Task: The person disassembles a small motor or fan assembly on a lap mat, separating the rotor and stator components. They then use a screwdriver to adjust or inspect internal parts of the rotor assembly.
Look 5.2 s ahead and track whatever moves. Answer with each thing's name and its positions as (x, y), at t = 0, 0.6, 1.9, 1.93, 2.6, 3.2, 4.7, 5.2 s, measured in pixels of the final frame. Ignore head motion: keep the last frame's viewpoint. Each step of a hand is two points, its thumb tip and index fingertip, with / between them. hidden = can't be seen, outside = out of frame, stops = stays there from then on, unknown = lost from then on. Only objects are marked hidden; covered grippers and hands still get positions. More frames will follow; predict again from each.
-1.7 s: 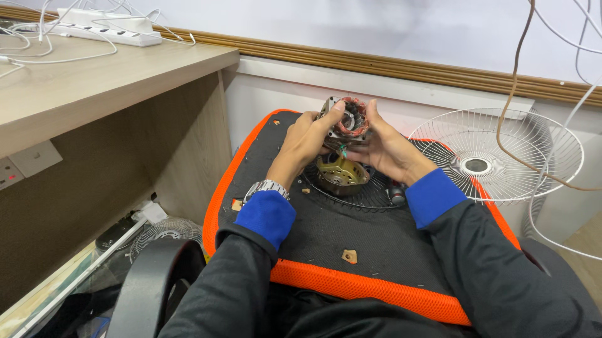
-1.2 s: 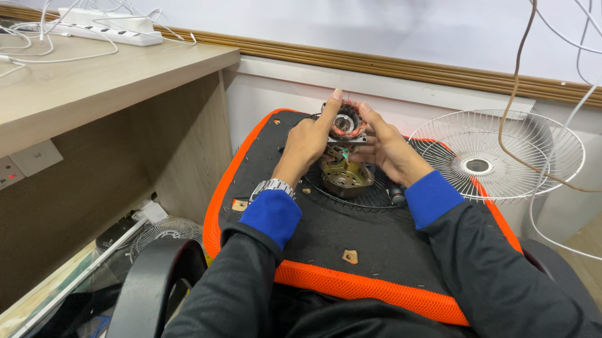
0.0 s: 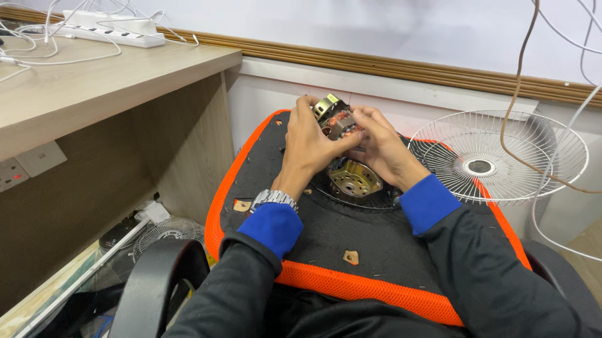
left hand: (360, 133)/(315, 102) (329, 94)/(302, 99) (345, 83)/(349, 98) (343, 86)/(347, 100) (314, 85)/(327, 102) (315, 90)/(327, 104) (320, 94)/(328, 105) (319, 96)/(326, 104)
right hand: (360, 115)/(351, 111) (340, 142)/(354, 105) (361, 106)/(344, 111) (361, 109)/(343, 114) (333, 137)/(350, 107) (329, 148)/(351, 101) (327, 144)/(345, 116) (323, 149)/(348, 103)

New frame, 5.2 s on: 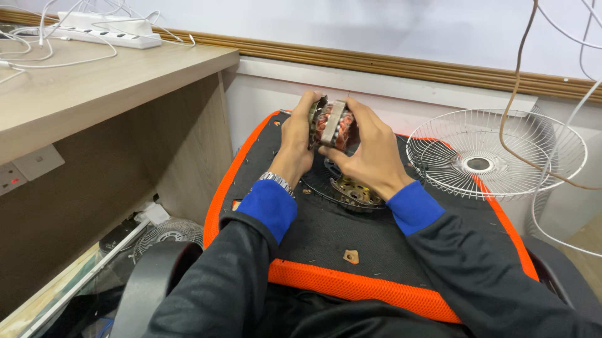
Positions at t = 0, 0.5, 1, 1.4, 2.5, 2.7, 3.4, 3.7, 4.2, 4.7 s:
left hand: (317, 94)/(325, 103) (329, 98)/(335, 112) (315, 93)/(326, 100) (315, 91)/(326, 98) (315, 89)/(330, 96) (319, 94)/(330, 89) (321, 89)/(333, 97) (313, 91)/(328, 97) (323, 93)/(333, 109) (312, 90)/(322, 96)
right hand: (322, 149)/(347, 101) (353, 116)/(341, 132) (327, 144)/(350, 107) (329, 141)/(342, 109) (326, 147)/(341, 99) (345, 105)/(333, 128) (344, 107)/(333, 135) (325, 134)/(333, 115) (347, 114)/(336, 137) (320, 149)/(340, 97)

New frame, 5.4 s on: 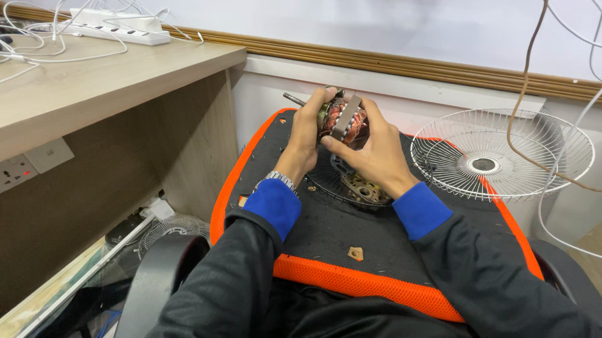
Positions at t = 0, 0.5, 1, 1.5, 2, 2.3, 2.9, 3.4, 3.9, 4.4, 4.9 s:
left hand: (328, 91)/(342, 96) (336, 92)/(347, 101) (342, 90)/(357, 93) (333, 90)/(348, 103) (334, 87)/(355, 102) (319, 88)/(341, 101) (323, 88)/(338, 99) (334, 90)/(346, 98) (323, 90)/(340, 106) (334, 89)/(349, 106) (334, 89)/(351, 113)
right hand: (324, 139)/(346, 101) (329, 134)/(348, 107) (365, 102)/(343, 137) (336, 134)/(358, 105) (335, 138)/(356, 95) (327, 137)/(352, 98) (335, 137)/(354, 108) (363, 108)/(342, 135) (346, 127)/(355, 116) (358, 110)/(348, 126) (357, 111)/(346, 126)

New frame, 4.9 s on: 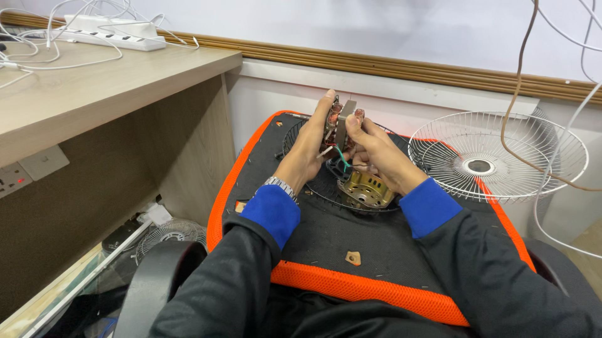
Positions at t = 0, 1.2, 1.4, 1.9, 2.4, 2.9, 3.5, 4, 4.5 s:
fan motor with copper windings and shaft: (342, 123) (339, 125) (340, 124) (327, 110) (327, 122) (329, 133) (338, 144) (330, 132) (320, 128)
brass motor end cover: (366, 190) (366, 190) (366, 190) (367, 193) (370, 153) (362, 167) (370, 180) (359, 187) (351, 183)
red and black screwdriver: hidden hidden hidden (397, 191) (397, 191) (397, 191) (397, 191) (397, 191) (422, 150)
left hand: (329, 94)/(347, 117) (339, 100)/(352, 123) (346, 107)/(353, 124) (331, 94)/(338, 104) (334, 108)/(336, 117) (334, 109)/(334, 129) (340, 117)/(322, 101) (351, 136)/(318, 118) (335, 137)/(302, 117)
right hand: (352, 116)/(341, 130) (344, 133)/(346, 131) (344, 134)/(348, 128) (359, 190)/(367, 178) (377, 134)/(386, 126) (378, 157)/(395, 154) (378, 190)/(387, 165) (381, 184)/(386, 169) (413, 135)/(408, 133)

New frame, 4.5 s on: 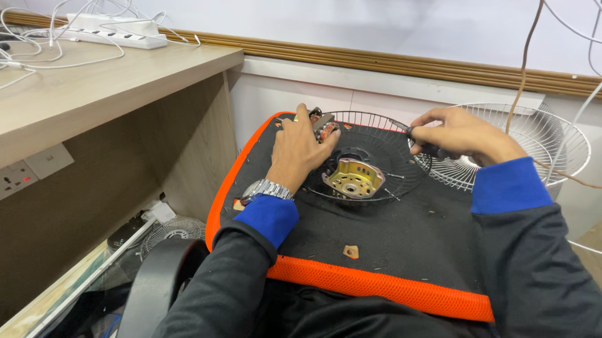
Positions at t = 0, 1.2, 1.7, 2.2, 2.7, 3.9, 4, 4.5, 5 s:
red and black screwdriver: (423, 146) (392, 107) (400, 113) (393, 108) (392, 116) stops
left hand: (337, 134)/(304, 114) (345, 136)/(318, 113) (346, 136)/(315, 111) (349, 137)/(308, 113) (337, 149)/(314, 115) (336, 152)/(314, 111) (336, 151)/(313, 111) (336, 151)/(312, 108) (335, 152)/(306, 110)
right hand: (415, 132)/(411, 130) (428, 83)/(433, 87) (435, 92)/(439, 96) (420, 92)/(427, 82) (416, 106)/(420, 107) (420, 105)/(418, 105) (421, 107)/(423, 103) (418, 108)/(422, 99) (417, 104)/(419, 100)

